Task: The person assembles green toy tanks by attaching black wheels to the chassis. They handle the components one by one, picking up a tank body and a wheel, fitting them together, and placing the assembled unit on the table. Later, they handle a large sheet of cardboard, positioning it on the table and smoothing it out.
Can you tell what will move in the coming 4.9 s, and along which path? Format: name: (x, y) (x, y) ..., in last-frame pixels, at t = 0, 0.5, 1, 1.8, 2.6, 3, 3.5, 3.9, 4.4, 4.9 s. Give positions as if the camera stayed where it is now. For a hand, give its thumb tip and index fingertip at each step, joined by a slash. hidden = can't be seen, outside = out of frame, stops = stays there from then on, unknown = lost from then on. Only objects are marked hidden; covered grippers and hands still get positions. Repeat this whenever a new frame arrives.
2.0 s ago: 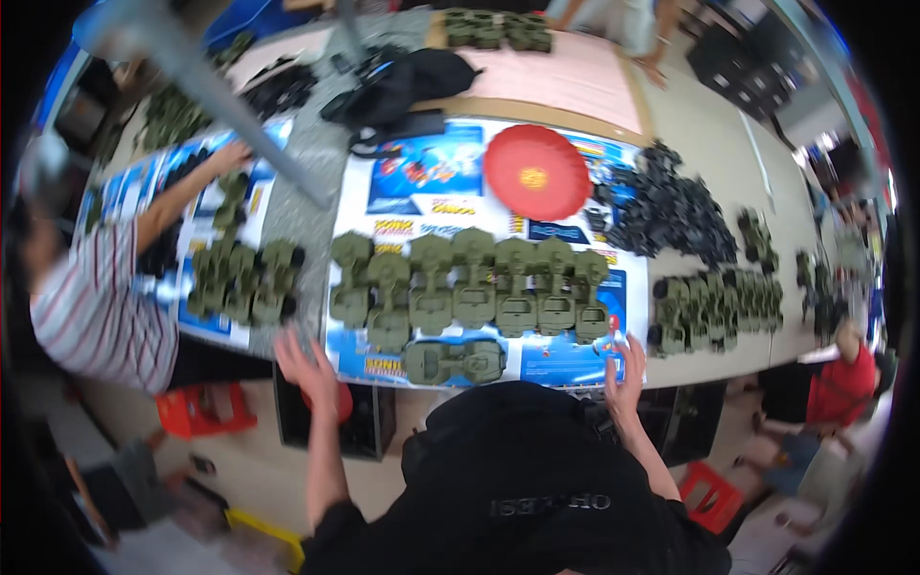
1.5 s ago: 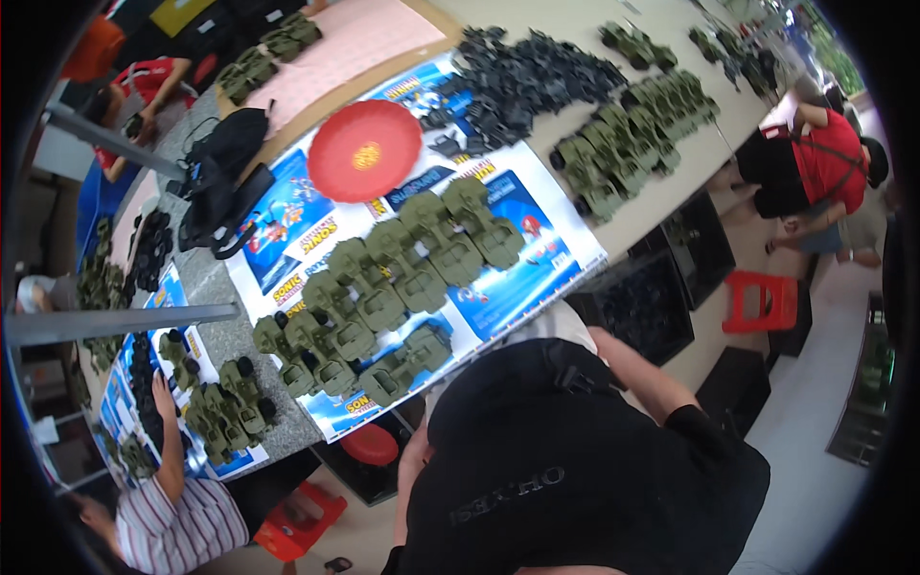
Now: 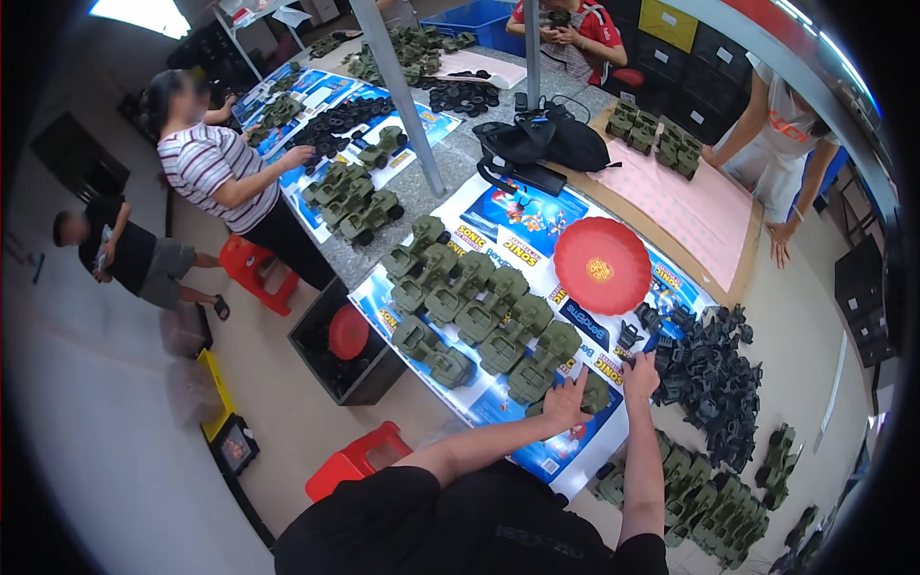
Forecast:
green toy vehicle: (576, 397) (555, 420) (546, 421) (561, 440) (553, 456) (546, 458) (537, 464) (541, 456) (543, 457) (535, 475)
black plastic bumper part: (632, 358) (617, 461) (617, 444) (599, 466) (604, 461) (608, 468) (579, 479) (600, 468) (584, 468) (559, 502)
left hand: (587, 422)/(582, 365) (576, 406)/(583, 404) (537, 403)/(576, 405) (539, 451)/(588, 405) (549, 486)/(582, 415) (537, 486)/(579, 422) (517, 484)/(573, 446) (531, 479)/(574, 433) (548, 480)/(576, 434) (510, 502)/(569, 456)
right hand: (626, 368)/(640, 360) (637, 452)/(632, 444) (578, 453)/(624, 422) (583, 478)/(617, 445) (627, 468)/(605, 446) (634, 467)/(618, 445) (587, 469)/(599, 452) (601, 474)/(603, 456) (601, 467)/(593, 446) (608, 470)/(575, 448)

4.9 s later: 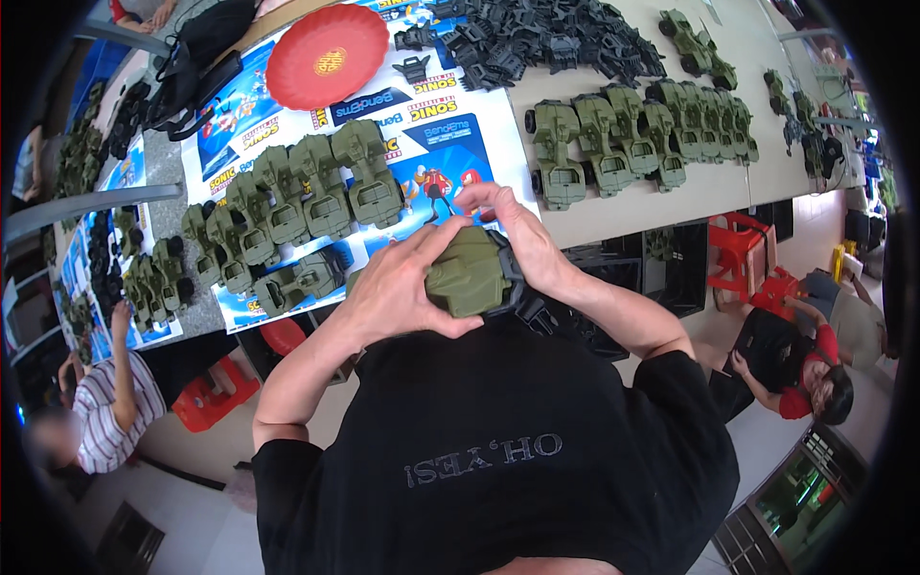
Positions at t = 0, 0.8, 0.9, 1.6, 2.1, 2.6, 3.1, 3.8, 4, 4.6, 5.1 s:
green toy vehicle: (448, 279) (452, 271) (460, 266) (466, 268) (468, 269) (455, 265) (458, 264) (455, 267) (450, 272) (463, 305) (460, 306)
black plastic bumper part: (510, 270) (527, 244) (535, 239) (533, 245) (536, 240) (523, 206) (519, 205) (515, 210) (510, 213) (527, 285) (518, 293)
left hand: (470, 323)/(461, 221) (482, 309)/(452, 208) (493, 307)/(454, 205) (505, 304)/(462, 205) (508, 301)/(461, 209) (501, 286)/(450, 192) (500, 282)/(453, 198) (504, 272)/(457, 198) (500, 271)/(458, 213) (497, 349)/(473, 244) (482, 348)/(484, 261)
right hand: (509, 190)/(459, 206) (544, 181)/(488, 211) (554, 180)/(495, 202) (572, 183)/(523, 217) (564, 180)/(515, 210) (555, 190)/(506, 185) (550, 191)/(501, 189) (534, 208)/(500, 211) (529, 209)/(505, 231) (521, 192)/(489, 231) (489, 208)/(466, 239)

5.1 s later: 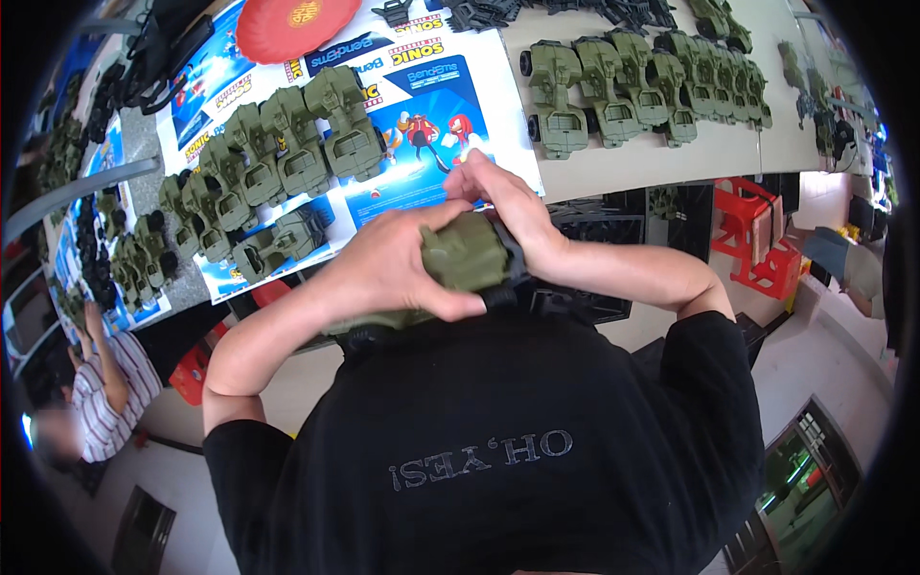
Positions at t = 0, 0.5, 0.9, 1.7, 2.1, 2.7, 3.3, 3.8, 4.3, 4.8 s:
green toy vehicle: (443, 267) (448, 245) (450, 273) (390, 205) (378, 206) (416, 157) (503, 105) (521, 110) (517, 99) (517, 99)
black plastic bumper part: (510, 252) (476, 222) (487, 275) (397, 144) (379, 117) (433, 70) hidden hidden hidden hidden
left hand: (468, 316)/(471, 215) (417, 257)/(456, 177) (440, 323)/(445, 217) (306, 159)/(424, 134) (301, 138)/(415, 116) (335, 85)/(431, 100) (488, 103)/(436, 79) (489, 108)/(459, 93) (424, 172)/(418, 165) (345, 146)/(334, 135)
right hand: (475, 154)/(450, 190) (464, 126)/(416, 144) (461, 205)/(426, 209) (474, 47)/(395, 77) (400, 190)/(370, 97) (442, 133)/(483, 36) (563, 151)/(589, 143) (565, 152)/(579, 139) (490, 109)/(487, 98) (380, 150)/(387, 134)

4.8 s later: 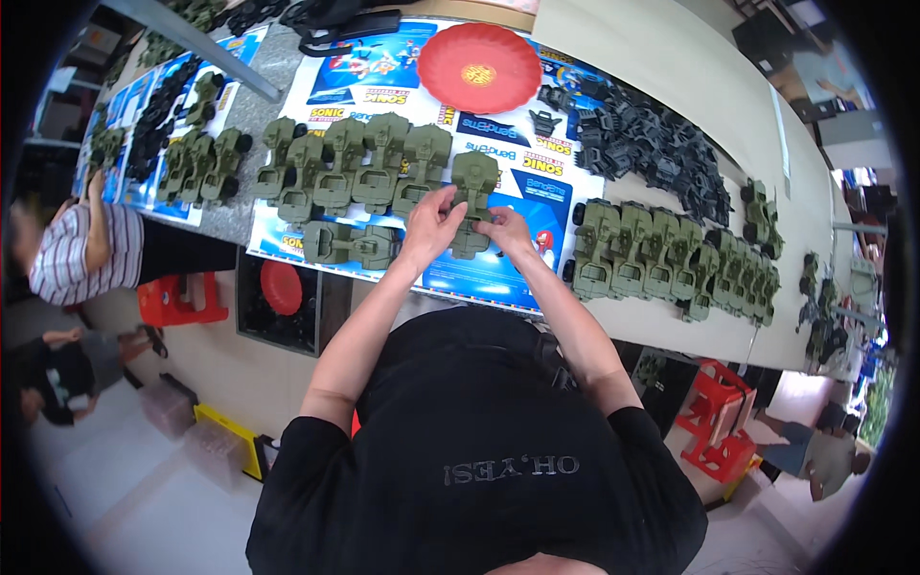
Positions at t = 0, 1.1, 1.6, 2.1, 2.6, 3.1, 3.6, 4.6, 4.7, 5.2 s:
green toy vehicle: (473, 203) (487, 204) (532, 235) (539, 260) (550, 256) (567, 252) (499, 219) (416, 226) (416, 226) hidden
black plastic bumper part: (543, 124) (544, 124) (593, 238) (592, 243) (589, 253) (592, 236) (527, 209) hidden hidden hidden
large beige cardboard sheet: (640, 55) (640, 55) (640, 55) (640, 55) (640, 55) (640, 55) (640, 55) (564, 63) (545, 79) (465, 166)
left hand: (462, 205)/(453, 190) (497, 201)/(460, 162) (504, 235)/(530, 212) (505, 262)/(538, 238) (492, 238)/(542, 235) (531, 286)/(544, 195) (512, 222)/(469, 170) (369, 61)/(376, 54) (338, 99)/(350, 90) (267, 301)/(269, 285)
right hand: (474, 223)/(482, 213) (543, 139)/(542, 127) (615, 216)/(587, 218) (566, 267)/(596, 214) (584, 265)/(592, 236) (605, 242)/(598, 218) (525, 207)/(527, 191) (670, 104)/(667, 94) (684, 135)/(683, 123) (678, 265)/(668, 235)

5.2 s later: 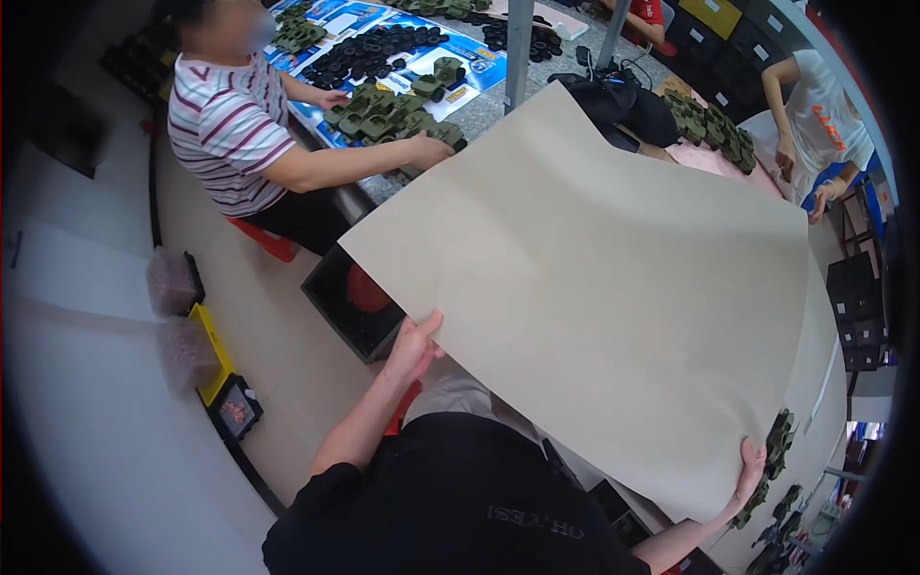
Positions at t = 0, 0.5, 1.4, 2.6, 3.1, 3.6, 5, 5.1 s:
large beige cardboard sheet: (597, 295) (525, 323) (502, 324) (457, 287) (474, 281) (491, 279) (399, 199) (401, 198)
left hand: (438, 311)/(443, 298) (391, 355)/(402, 345) (363, 354)/(373, 348) (345, 296)/(349, 292) (374, 322)/(380, 321) (376, 322)/(379, 312) (314, 215)/(321, 214) (317, 218)/(324, 217)
right hand: (750, 439)/(746, 421) (747, 522)/(759, 492) (665, 511)/(680, 488) (591, 453)/(602, 438) (617, 471)/(629, 459) (618, 469)/(630, 462) (453, 310)/(458, 305) (467, 297)/(467, 295)

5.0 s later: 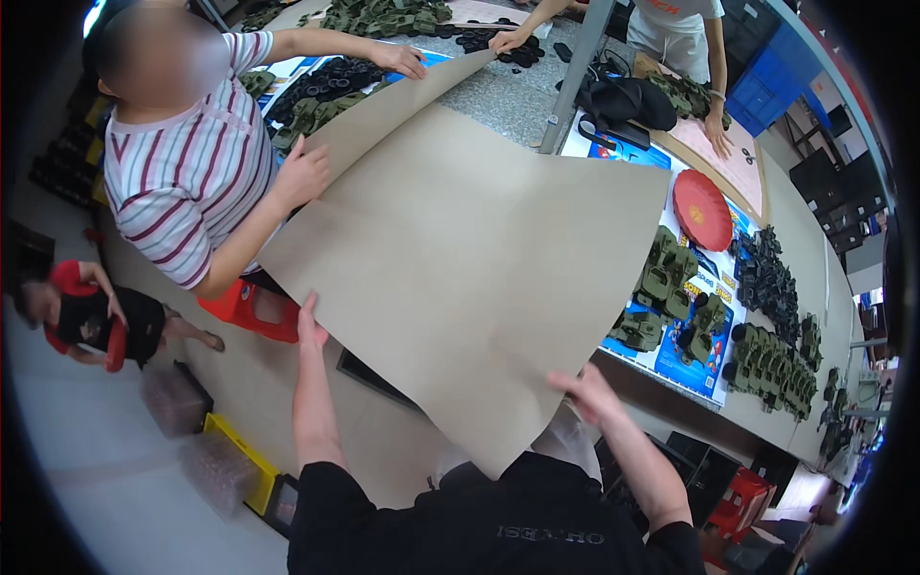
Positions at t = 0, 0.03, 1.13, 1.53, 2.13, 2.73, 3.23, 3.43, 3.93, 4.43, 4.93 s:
large beige cardboard sheet: (453, 259) (455, 258) (430, 181) (441, 174) (454, 145) (449, 174) (455, 174) (449, 185) (444, 186) (446, 175) (446, 160)
left hand: (315, 295)/(320, 290) (320, 297)/(326, 292) (341, 236)/(335, 237) (428, 193)/(408, 179) (421, 170)/(399, 155) (460, 255)/(446, 228) (468, 271)/(445, 247) (445, 283)/(429, 286) (453, 286)/(451, 291) (530, 226)/(530, 209) (539, 180)/(532, 171)
right hand: (552, 367)/(547, 356) (561, 346)/(552, 340) (525, 159)/(529, 158) (546, 154)/(551, 147) (503, 145)/(515, 138) (473, 182)/(489, 160) (479, 192)/(493, 183) (525, 171)/(540, 180) (532, 180)/(539, 180) (532, 165)/(548, 175) (547, 170)/(536, 163)

